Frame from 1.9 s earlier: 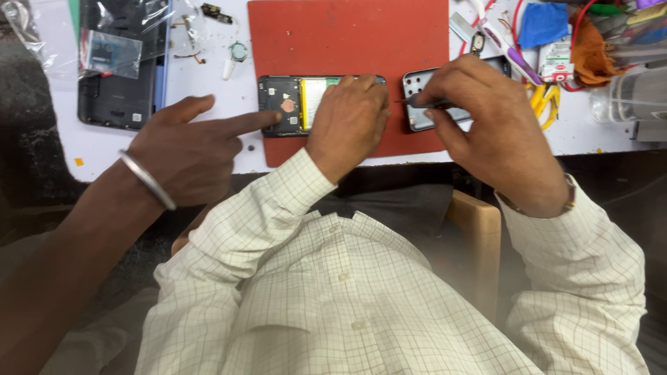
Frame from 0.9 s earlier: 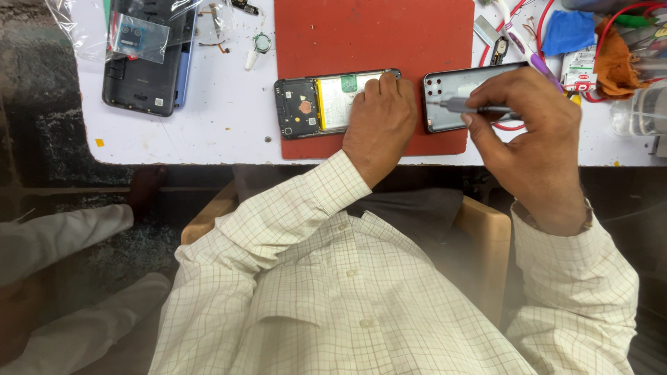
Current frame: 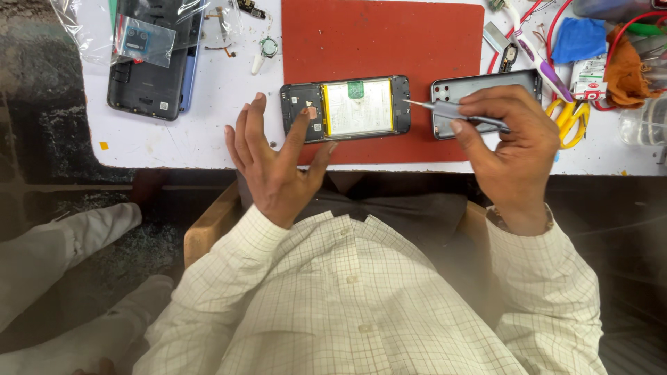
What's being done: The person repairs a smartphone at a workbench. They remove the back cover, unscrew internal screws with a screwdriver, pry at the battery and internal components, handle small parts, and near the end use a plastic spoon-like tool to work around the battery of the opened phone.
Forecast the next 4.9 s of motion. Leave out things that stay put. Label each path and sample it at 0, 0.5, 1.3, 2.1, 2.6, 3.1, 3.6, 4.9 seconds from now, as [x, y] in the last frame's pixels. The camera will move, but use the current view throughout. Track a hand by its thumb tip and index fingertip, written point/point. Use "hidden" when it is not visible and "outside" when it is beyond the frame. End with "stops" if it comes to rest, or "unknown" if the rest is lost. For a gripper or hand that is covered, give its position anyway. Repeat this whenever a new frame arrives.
grey precision screwdriver: [456, 112] [558, 111] [456, 123] [451, 120] [439, 104] [440, 106] [455, 117] [480, 110]
left hand: [334, 141]/[305, 114] [324, 148]/[302, 112] [320, 146]/[288, 111] [322, 145]/[288, 110] [325, 143]/[290, 108] [365, 148]/[353, 128] [398, 112]/[393, 112] [398, 109]/[398, 98]
right hand: [454, 122]/[461, 113] [534, 114]/[568, 103] [448, 128]/[466, 100] [445, 124]/[450, 93] [421, 109]/[423, 91] [425, 113]/[431, 96] [453, 127]/[451, 115] [472, 111]/[487, 105]

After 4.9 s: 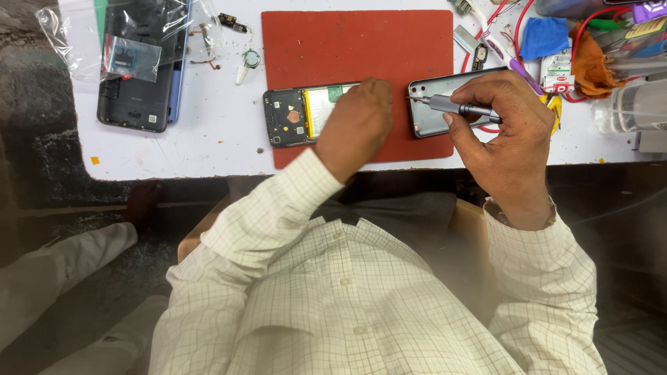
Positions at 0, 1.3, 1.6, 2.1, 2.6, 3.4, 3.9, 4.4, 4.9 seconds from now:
grey precision screwdriver: [455, 106] [487, 114] [431, 137] [417, 137] [391, 128] [388, 137] [392, 139] [397, 139] [401, 141]
left hand: [382, 113]/[381, 102] [374, 108]/[369, 105] [364, 122]/[367, 111] [293, 149]/[260, 115] [302, 145]/[267, 100] stops
right hand: [449, 109]/[462, 101] [479, 120]/[495, 109] [428, 143]/[434, 125] [411, 141]/[414, 121] [382, 136]/[398, 120] [393, 148]/[379, 130] [389, 149]/[381, 126] [405, 151]/[389, 136] [404, 151]/[393, 138]

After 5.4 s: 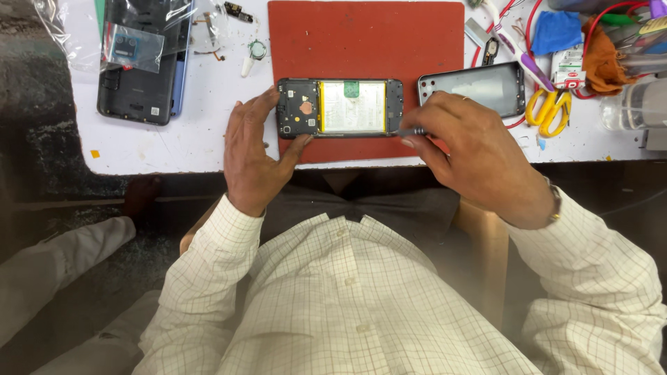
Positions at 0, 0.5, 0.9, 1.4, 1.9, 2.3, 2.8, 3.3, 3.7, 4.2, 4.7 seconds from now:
grey precision screwdriver: [415, 131] [444, 130] [457, 128] [459, 99] [472, 101] [457, 123] [442, 129] [449, 128] [473, 115] [468, 113] [478, 108]
left hand: [306, 137]/[273, 95] [313, 141]/[297, 106] [321, 148]/[300, 110] [354, 140]/[344, 102] [355, 140]/[343, 98] [385, 144]/[388, 75] stops
right hand: [409, 142]/[408, 127] [442, 141]/[445, 134] [445, 142]/[456, 130] [438, 108]/[451, 92] [451, 114]/[468, 89] [436, 134]/[448, 114] [424, 141]/[424, 121] [423, 141]/[424, 117] [445, 120]/[461, 98] [437, 119]/[450, 94] [446, 117]/[459, 91]

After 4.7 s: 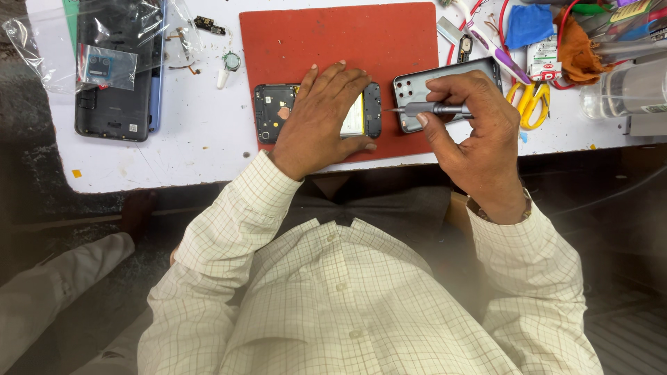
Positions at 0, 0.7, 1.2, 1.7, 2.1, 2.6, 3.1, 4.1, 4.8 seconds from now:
grey precision screwdriver: [431, 108] [441, 140] [476, 65] [442, 43] [432, 26] stops
flat metal pry blade: [449, 31] [449, 31] [449, 31] [449, 31] [446, 28] [477, 11] [410, 132] [382, 127] [377, 131]
left hand: [372, 150]/[368, 76] [372, 121]/[370, 85] [368, 149]/[365, 89] [367, 139]/[357, 70] [378, 132]/[358, 55] [316, 167]/[297, 145] [348, 135]/[347, 109] [360, 96]/[364, 66] [360, 96]/[365, 69]
right hand: [423, 116]/[433, 90] [443, 134]/[472, 99] [466, 71]/[486, 68] [455, 31]/[459, 27] [443, 39]/[454, 17] [477, 27]/[483, 24] [417, 134]/[412, 118] [385, 124]/[385, 117] [383, 129]/[382, 129]

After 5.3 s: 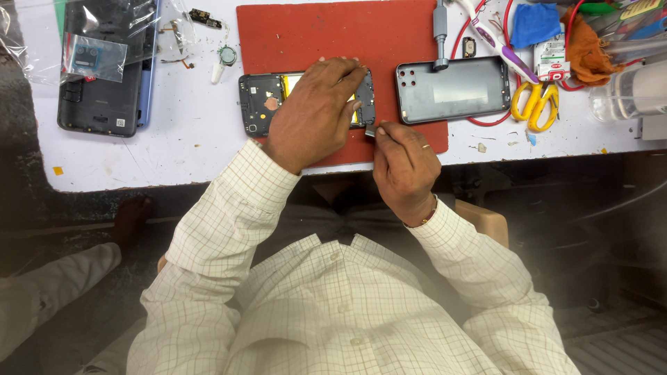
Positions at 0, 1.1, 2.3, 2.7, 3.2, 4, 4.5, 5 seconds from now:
grey precision screwdriver: [440, 25] [440, 25] [440, 25] [440, 25] [440, 25] [477, 19] [448, 107] [441, 128]
flat metal pry blade: [373, 132] [420, 21] stops
blue cloth: [536, 24] [536, 24] [583, 33] [573, 93] stops
left hand: [356, 104]/[362, 69] [362, 129]/[363, 70] [357, 132]/[357, 71] [355, 138]/[359, 73] [363, 135]/[365, 64] [365, 138]/[377, 63] [364, 137]/[379, 70] [361, 139]/[379, 64]
right hand: [384, 132]/[381, 130] [441, 24]/[441, 13] [592, 39]/[600, 37] [571, 126]/[585, 104] [443, 90]/[455, 71] [486, 33]/[487, 11] [474, 115]/[472, 77] [450, 115]/[455, 96]

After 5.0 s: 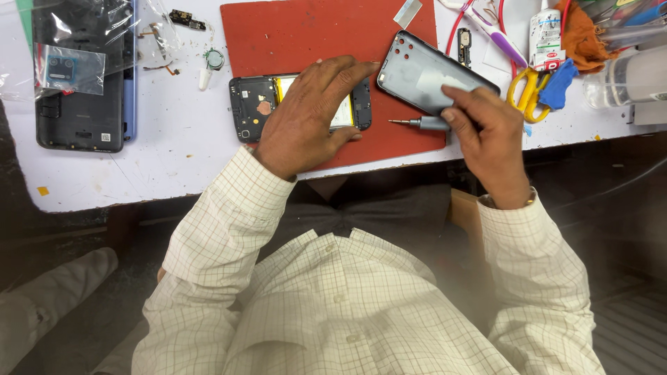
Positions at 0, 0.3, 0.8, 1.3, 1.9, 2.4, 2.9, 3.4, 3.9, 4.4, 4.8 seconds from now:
grey precision screwdriver: [435, 124] [441, 122] [431, 66] [420, 84] [408, 129] [380, 125] [381, 121] [377, 125] [371, 137] [372, 136] hidden
dark phone back cover with camera holes: [438, 80] [442, 76] [405, 31] [339, 32] stops
left hand: [357, 137]/[373, 64] [352, 125]/[364, 59] [338, 112]/[352, 95] [346, 121]/[358, 83] [345, 118]/[360, 75] [345, 121]/[360, 74] [348, 121]/[363, 76] [348, 121]/[366, 77] [379, 93]/[373, 59] [368, 75]/[373, 59] [373, 72]/[371, 57]
right hand: [443, 111]/[447, 92] [420, 136]/[437, 107] [433, 69]/[437, 65] [417, 90]/[417, 65] [401, 139]/[404, 121] [379, 136]/[382, 115] [372, 124]/[381, 107] [359, 134]/[375, 92] [370, 146]/[361, 125] [356, 152]/[377, 111] [392, 153]/[368, 151]

